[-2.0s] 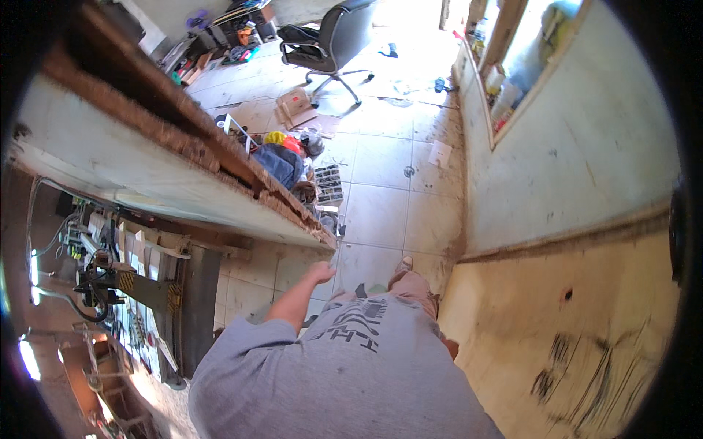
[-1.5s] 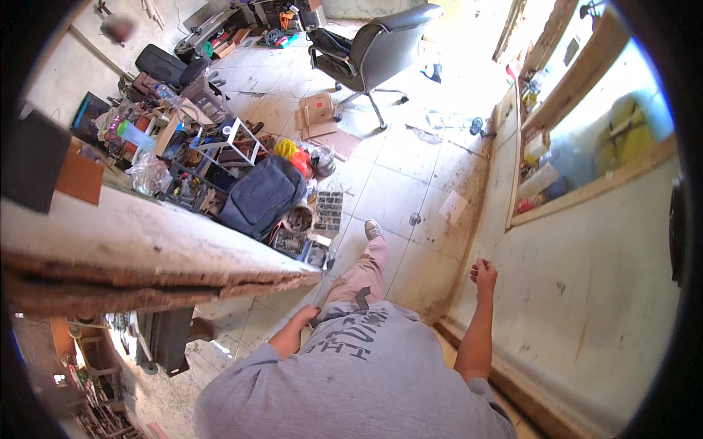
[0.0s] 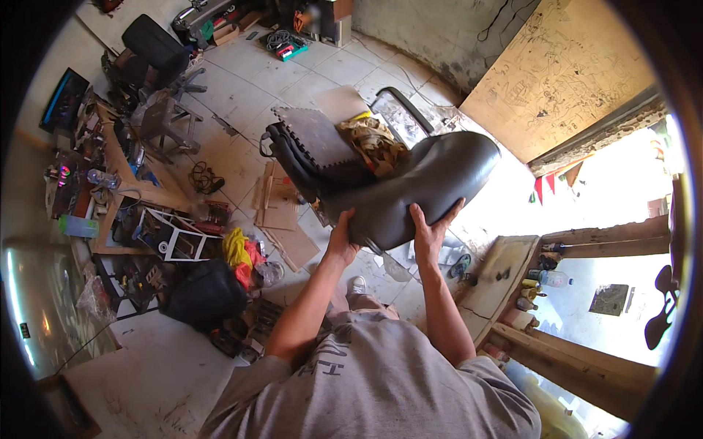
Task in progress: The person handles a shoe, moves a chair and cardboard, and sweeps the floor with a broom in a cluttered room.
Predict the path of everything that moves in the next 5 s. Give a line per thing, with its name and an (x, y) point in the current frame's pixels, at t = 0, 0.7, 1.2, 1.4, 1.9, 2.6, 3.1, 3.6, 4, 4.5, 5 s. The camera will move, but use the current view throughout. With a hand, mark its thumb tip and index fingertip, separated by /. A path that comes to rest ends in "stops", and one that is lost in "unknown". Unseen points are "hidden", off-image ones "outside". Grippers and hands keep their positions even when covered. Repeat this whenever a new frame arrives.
dark wheeled office chair with chrome arms: (368, 176) (370, 112) (355, 112) stops
flattened cardboard with red print: (278, 200) (278, 200) (278, 200) (278, 200) (281, 198) (277, 186) (335, 235) (484, 255) (539, 224) (582, 184) (603, 182)
plain brown cardboard piece: (293, 246) (293, 246) (293, 246) (293, 246) (293, 246) (293, 247) (366, 264) hidden hidden hidden hidden
left hand: (350, 209)/(365, 207) (327, 215)/(329, 219) (307, 315)/(309, 321) (315, 279)/(312, 283) (304, 258)/(292, 267) (308, 265)/(307, 266) (353, 261)/(354, 257) (462, 247)/(465, 256) (430, 188)/(425, 200) (459, 143)/(450, 152) (499, 136)/(491, 144)
right hand: (417, 207)/(463, 200) (442, 91)/(459, 90) (391, 194)/(393, 202) (324, 213)/(334, 218) (296, 217)/(307, 207) (313, 204)/(314, 199) (353, 253)/(354, 252) (466, 269)/(466, 261) (529, 245)/(532, 239) (572, 211)/(573, 214) (595, 197)/(595, 201)

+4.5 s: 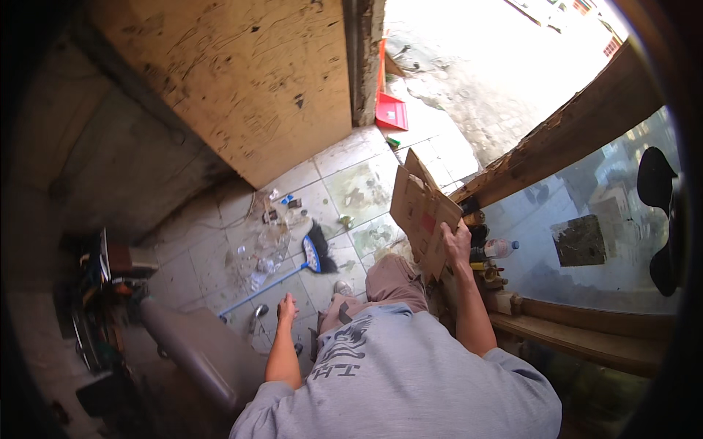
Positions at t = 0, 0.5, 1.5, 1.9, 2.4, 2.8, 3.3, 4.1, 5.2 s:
flattened cardboard with red print: (423, 216) (441, 96) (431, 18) (402, 13) hidden hidden hidden hidden hidden
blue broom with black bristles: (280, 280) (280, 280) (280, 280) (280, 280) (280, 280) (280, 280) (280, 280) (280, 280) (330, 279)
left hand: (289, 294)/(295, 302) (301, 220)/(306, 232) (357, 87)/(359, 96) (424, 140)/(430, 145) (449, 159)/(454, 164) (414, 187)/(418, 191) (420, 205)/(423, 204) (358, 187)/(365, 187) (372, 197)/(372, 201)
right hand: (445, 224)/(450, 217) (450, 115)/(453, 114) (437, 31)/(437, 29) (398, 15)/(398, 12) (433, 96)/(431, 97) (378, 91)/(378, 92) (334, 138)/(332, 139) (281, 244)/(283, 256) (323, 275)/(325, 281)

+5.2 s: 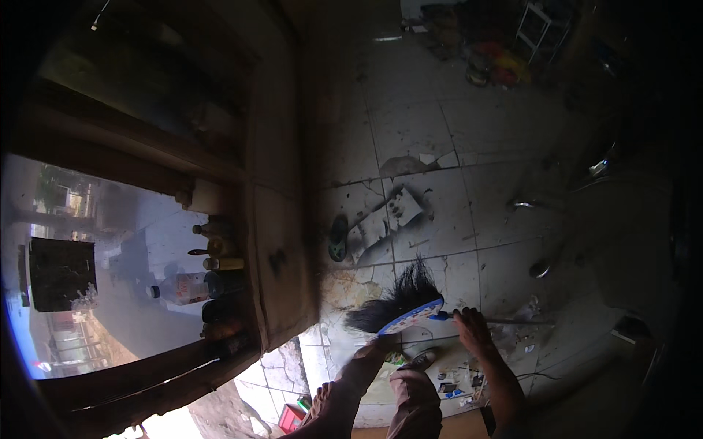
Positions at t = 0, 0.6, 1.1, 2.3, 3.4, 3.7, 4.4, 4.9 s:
blue broom with black bristles: (450, 317) (527, 275) (499, 149) outside outside (330, 7) outside outside
left hand: (352, 397)/(354, 389) (318, 323)/(309, 324) (328, 177)/(326, 184) (315, 80)/(324, 81) (421, 13)/(430, 25) (469, 22)/(476, 30) (436, 19)/(441, 31) (388, 9)/(394, 20)
right hand: (458, 324)/(458, 315) (505, 362)/(511, 353) (508, 177)/(512, 180) outside outside outside outside outside

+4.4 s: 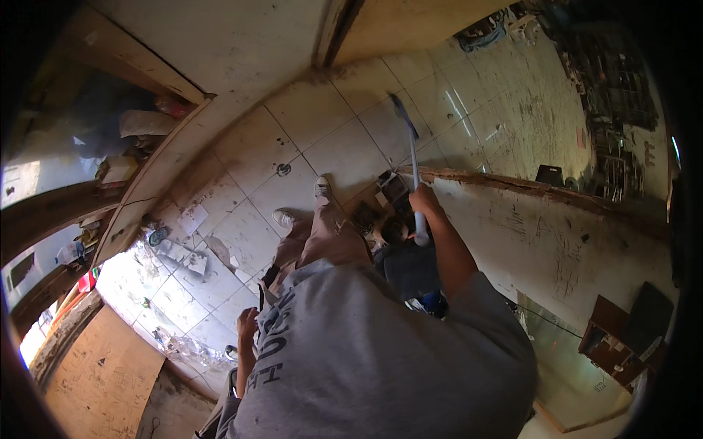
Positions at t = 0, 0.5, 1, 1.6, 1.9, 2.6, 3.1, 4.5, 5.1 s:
blue broom with black bristles: (414, 159) (338, 185) (395, 179) (392, 164) (367, 195) (343, 200) (277, 154) (221, 186) (170, 232)
left hand: (253, 308)/(253, 306) (250, 267)/(252, 265) (242, 293)/(242, 293) (236, 268)/(238, 267) (236, 282)/(237, 281) (239, 280)/(240, 277) (245, 310)/(247, 307) (225, 332)/(227, 328) (248, 343)/(252, 340)
right hand: (408, 200)/(411, 196) (362, 223)/(362, 222) (397, 219)/(398, 216) (406, 212)/(407, 205) (374, 243)/(375, 237) (355, 237)/(361, 237) (334, 175)/(336, 175) (234, 206)/(238, 205) (209, 250)/(214, 244)

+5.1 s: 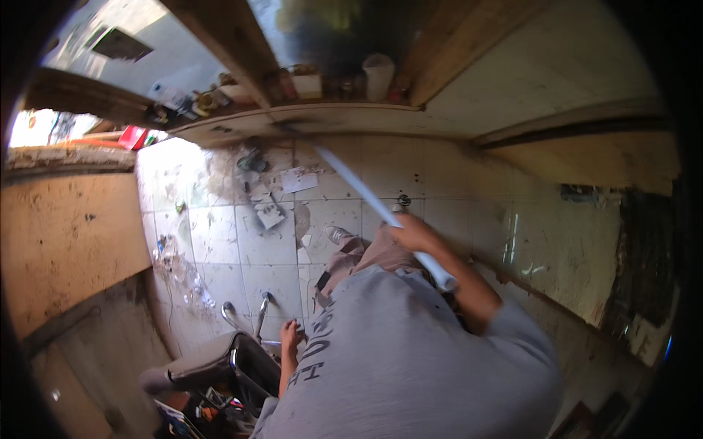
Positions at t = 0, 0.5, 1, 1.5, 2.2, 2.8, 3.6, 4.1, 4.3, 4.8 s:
blue broom with black bristles: (357, 184) (336, 208) (315, 180) (263, 162) (352, 229) (365, 180) (430, 200) (399, 224) (430, 231) (404, 275)
left hand: (294, 321)/(295, 320) (302, 326)/(303, 322) (329, 333)/(329, 330) (365, 324)/(362, 321) (446, 227)/(444, 228) (516, 152)/(515, 150) (512, 190)/(508, 192) (502, 168)/(498, 169) (498, 203)/(495, 205) (490, 197)/(489, 199)
right hand: (393, 231)/(392, 228) (348, 240)/(351, 244) (366, 200)/(369, 202) (286, 168)/(286, 171) (366, 154)/(368, 152) (364, 141)/(363, 137) (422, 172)/(421, 179) (393, 189)/(389, 180) (415, 208)/(412, 200) (393, 239)/(389, 230)

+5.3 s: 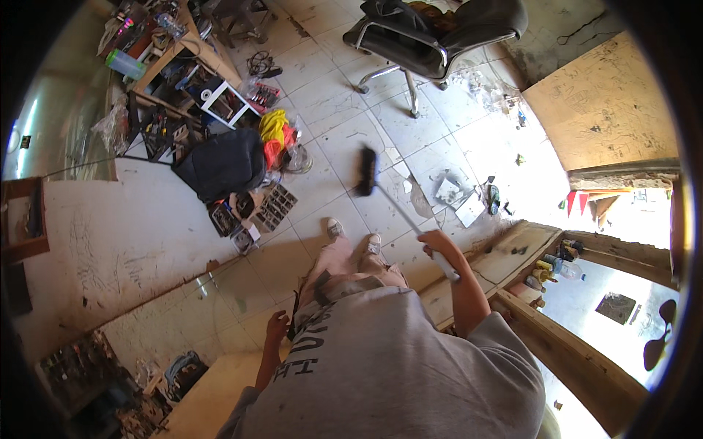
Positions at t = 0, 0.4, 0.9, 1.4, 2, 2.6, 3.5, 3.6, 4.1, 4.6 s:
blue broom with black bristles: (402, 215) (458, 215) (393, 173) (505, 183) (496, 215) (505, 256) (527, 218) (538, 211) (497, 250) (537, 236)
green sandal: (493, 199) (493, 199) (493, 199) (493, 199) (493, 199) (493, 199) (522, 201) (533, 195) (553, 189) (553, 189)
white paper sheet: (470, 210) (470, 210) (470, 210) (470, 210) (470, 210) (489, 214) hidden hidden hidden hidden
left hand: (288, 318)/(286, 310) (271, 260)/(270, 255) (294, 193)/(294, 189) (313, 197)/(314, 193) (365, 119)/(367, 116) (384, 131)/(384, 128) (445, 96)/(444, 96) (456, 93)/(456, 93) (478, 110)/(475, 109) (490, 116)/(486, 114)
right hand: (419, 238)/(422, 247) (458, 250)/(458, 254) (404, 204)/(401, 200) (497, 222)/(494, 228) (487, 243)/(482, 244) (481, 284)/(474, 282) (514, 223)/(512, 226) (523, 216)/(520, 216) (466, 275)/(470, 281) (517, 259)/(517, 261)

